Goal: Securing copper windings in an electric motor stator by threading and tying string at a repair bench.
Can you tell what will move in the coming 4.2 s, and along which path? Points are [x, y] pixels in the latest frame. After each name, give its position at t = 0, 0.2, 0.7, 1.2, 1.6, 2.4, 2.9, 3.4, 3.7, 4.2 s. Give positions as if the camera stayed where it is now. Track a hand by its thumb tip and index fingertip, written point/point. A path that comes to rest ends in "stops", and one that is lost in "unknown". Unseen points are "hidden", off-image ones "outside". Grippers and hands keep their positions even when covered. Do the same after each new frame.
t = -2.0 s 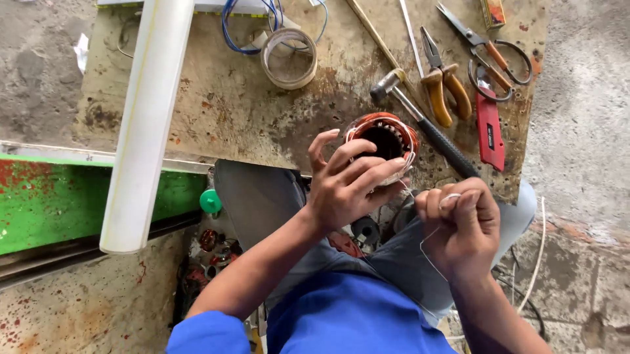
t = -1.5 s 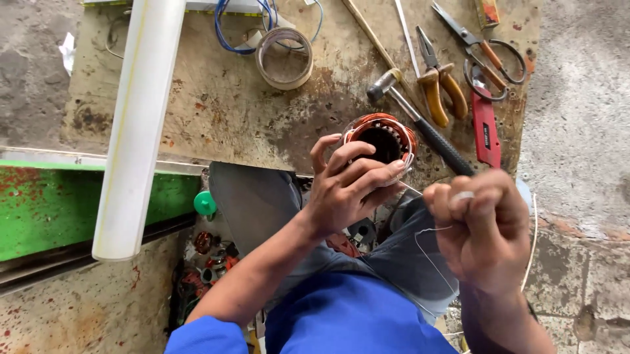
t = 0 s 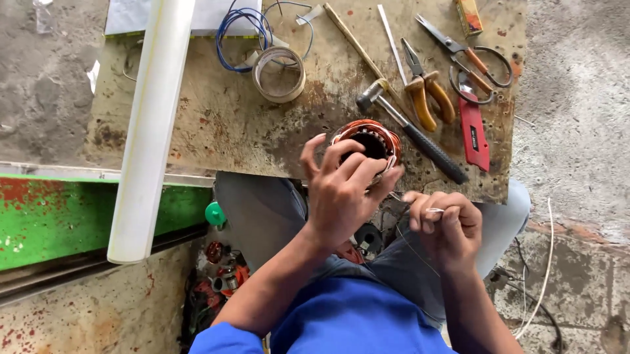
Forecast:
copper-wound motor stator: [366, 149] [364, 153] [346, 161] stops
white lacing string: [404, 200] [410, 190] [404, 222] [425, 233] [408, 262] [341, 225] [331, 283] [360, 231] [350, 281] [333, 201]
thin copper wire needle: hidden hidden hidden hidden hidden hidden hidden hidden [418, 347] [375, 197]
left hand: [397, 172]/[384, 165] [391, 200]/[373, 168] [346, 208]/[349, 178] [404, 256]/[399, 210] [349, 240]/[368, 243] [191, 167]/[208, 173] [271, 253]/[282, 241] [419, 287]/[448, 253] [334, 233]/[366, 238] [369, 239]/[353, 261]
right hand: [455, 209]/[432, 220] [471, 206]/[446, 217] [455, 251]/[443, 235] [453, 240]/[444, 235] [469, 281]/[464, 271] unknown

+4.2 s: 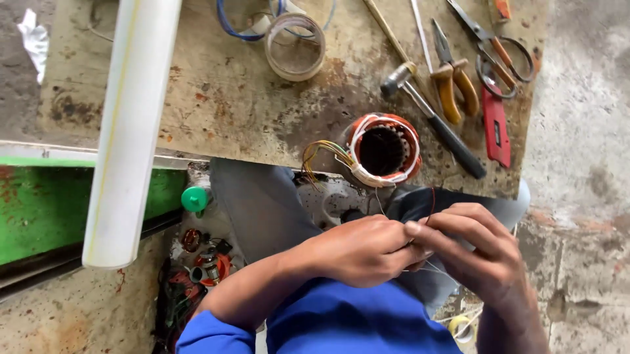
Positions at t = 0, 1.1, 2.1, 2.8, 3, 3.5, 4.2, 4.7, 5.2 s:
white lacing string: [380, 203] [411, 212] [418, 221] [402, 196] [394, 198] [413, 236] [436, 246] [421, 189] [408, 165]
thin copper wire needle: [433, 202] hidden hidden hidden hidden hidden [466, 345] hidden hidden
left hand: [429, 249]/[403, 269] [405, 188]/[400, 170] [413, 153]/[411, 137] [372, 205]/[372, 197] [384, 211]/[388, 202] [377, 235]/[386, 231] [404, 217]/[410, 224] [396, 213]/[399, 215] [394, 206]/[399, 198]
right hand: [432, 241]/[414, 226] [416, 205]/[406, 200] [392, 161]/[388, 143] [417, 212]/[415, 208] [408, 204]/[409, 208] [462, 315]/[424, 313] [481, 335]/[455, 328] [434, 211]/[437, 172] [414, 156]/[401, 153]

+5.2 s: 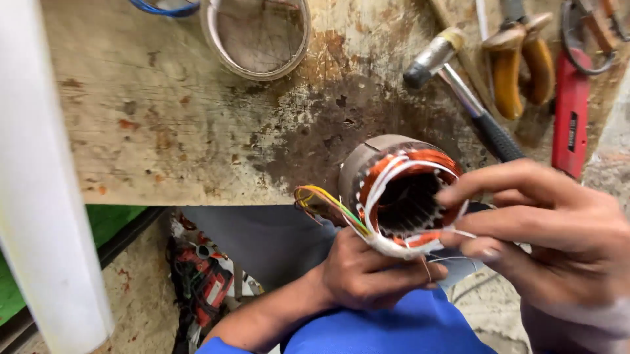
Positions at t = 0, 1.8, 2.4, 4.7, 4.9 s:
copper-wound motor stator: [404, 197] [404, 197] [404, 197] [426, 192] [424, 197]
white lacing string: [458, 234] [505, 174] [462, 159] [468, 173] [468, 173]
flat wooden stick: [463, 59] [463, 59] [463, 59] [533, 247] [543, 191]
thin copper wire needle: hidden [536, 264] hidden [380, 108] [380, 108]
left hand: [432, 280]/[439, 272] [389, 265]/[382, 258] [342, 284]/[350, 280] [425, 189]/[408, 191] [435, 195]/[425, 197]
right hand: [475, 245]/[451, 226] [540, 281]/[534, 212] [450, 110]/[457, 103] [542, 232]/[485, 218] [546, 198]/[561, 181]

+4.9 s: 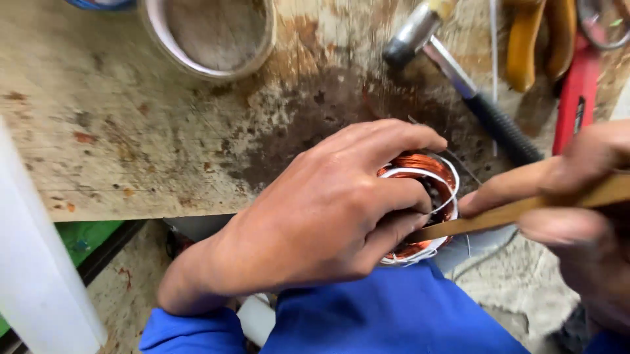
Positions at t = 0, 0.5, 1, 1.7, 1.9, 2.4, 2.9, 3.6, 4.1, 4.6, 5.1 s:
flat wooden stick: [541, 206] [615, 158] [535, 166] [511, 202] [506, 206] [496, 209] [490, 218] [498, 251] [494, 235] [493, 239] [485, 231]
left hand: [420, 210]/[411, 210] [428, 230]/[426, 228] [410, 217]/[404, 220] [395, 215]/[394, 197] [395, 220]/[401, 192] [386, 213]/[384, 200] [405, 227]/[388, 199] [374, 237]/[380, 203] [369, 220]/[375, 203] stops
right hand: [546, 208]/[564, 185] [536, 205]/[549, 156] [526, 160]/[549, 138] [480, 209]/[506, 196] [475, 209]/[507, 198] [451, 213]/[481, 208] [429, 224]/[460, 237] [436, 244]/[474, 275] [463, 232]/[505, 227] [485, 237]/[518, 230] [464, 230]/[497, 225]

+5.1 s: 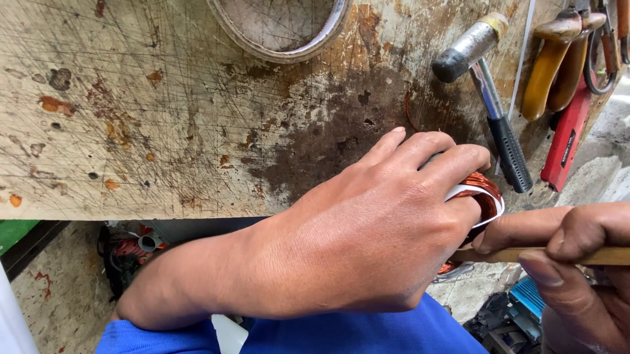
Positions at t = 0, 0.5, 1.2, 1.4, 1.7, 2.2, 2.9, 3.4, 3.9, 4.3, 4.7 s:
copper-wound motor stator: [466, 216] [467, 217] [467, 207] [472, 213] [466, 219] [456, 226] [416, 190] [417, 177] [442, 209] [449, 223] [442, 220]
white lacing string: hidden hidden hidden hidden hidden outside [537, 304] [545, 337] outside outside [543, 336]
flat wooden stick: [566, 256] [571, 255] [589, 265] [585, 286] [600, 258] [598, 318] [490, 216] [461, 296] [469, 328] [603, 86] [539, 150]
left hand: [435, 242]/[446, 219] [433, 243]/[433, 228] [460, 241]/[456, 236] [492, 273]/[454, 250] [514, 279]/[497, 265] [543, 298]/[545, 232] [462, 292]/[469, 276] [442, 274]/[454, 272] [486, 322]/[485, 324] [497, 346]/[497, 351] [505, 345]/[509, 339]
right hand: [542, 254]/[572, 250] [517, 251]/[537, 267] [549, 257]/[563, 245] [556, 312]/[587, 277] [501, 271]/[510, 242] [593, 333]/[542, 293] [453, 330]/[444, 297] outside/[459, 353] outside [612, 179]/outside [484, 292]/[458, 273]

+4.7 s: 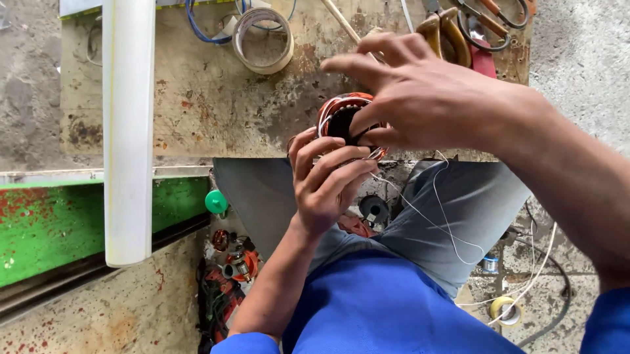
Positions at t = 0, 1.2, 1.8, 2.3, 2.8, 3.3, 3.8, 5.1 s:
white lacing string: [433, 187] [407, 212] [427, 144] [453, 176] [496, 186] [480, 158] [468, 173] [428, 172]
thin copper wire needle: hidden hidden [448, 190] [501, 211] [557, 234] [494, 199] [493, 227] [429, 226]
left hand: [371, 168]/[371, 161] [411, 219]/[420, 222] [402, 225]/[403, 223] [401, 214]/[398, 195] [425, 188]/[448, 196] [415, 229]/[430, 231] [495, 242]/[498, 220] [426, 208]/[429, 205]
right hand: [371, 153]/[357, 148] [371, 131]/[372, 121] [471, 166]/[452, 135] [538, 214]/[529, 189] outside [586, 152]/[596, 147] [538, 194]/[562, 181] [469, 201]/[454, 204]

